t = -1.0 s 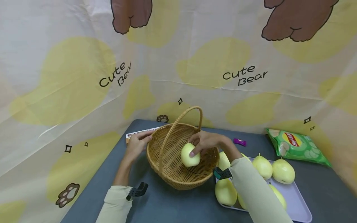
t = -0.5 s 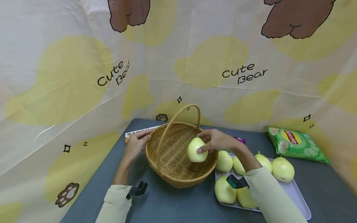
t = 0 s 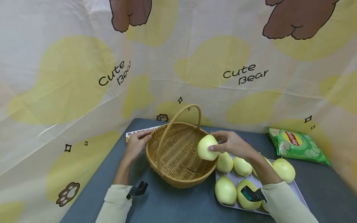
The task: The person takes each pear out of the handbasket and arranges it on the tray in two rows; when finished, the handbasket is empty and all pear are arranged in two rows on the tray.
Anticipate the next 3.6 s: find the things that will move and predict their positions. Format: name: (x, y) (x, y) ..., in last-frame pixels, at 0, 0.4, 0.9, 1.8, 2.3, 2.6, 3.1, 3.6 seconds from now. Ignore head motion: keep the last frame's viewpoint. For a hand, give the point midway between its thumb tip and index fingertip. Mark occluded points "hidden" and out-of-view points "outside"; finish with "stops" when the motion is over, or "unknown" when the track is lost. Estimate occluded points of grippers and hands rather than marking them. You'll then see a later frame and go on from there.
pale yellow-green pear: (208, 147) (220, 149) (240, 156) (271, 170) (291, 178) (299, 191) (301, 203) (300, 204)
right hand: (208, 141) (221, 143) (241, 149) (273, 164) (294, 172) (300, 181) (296, 191) (297, 192)

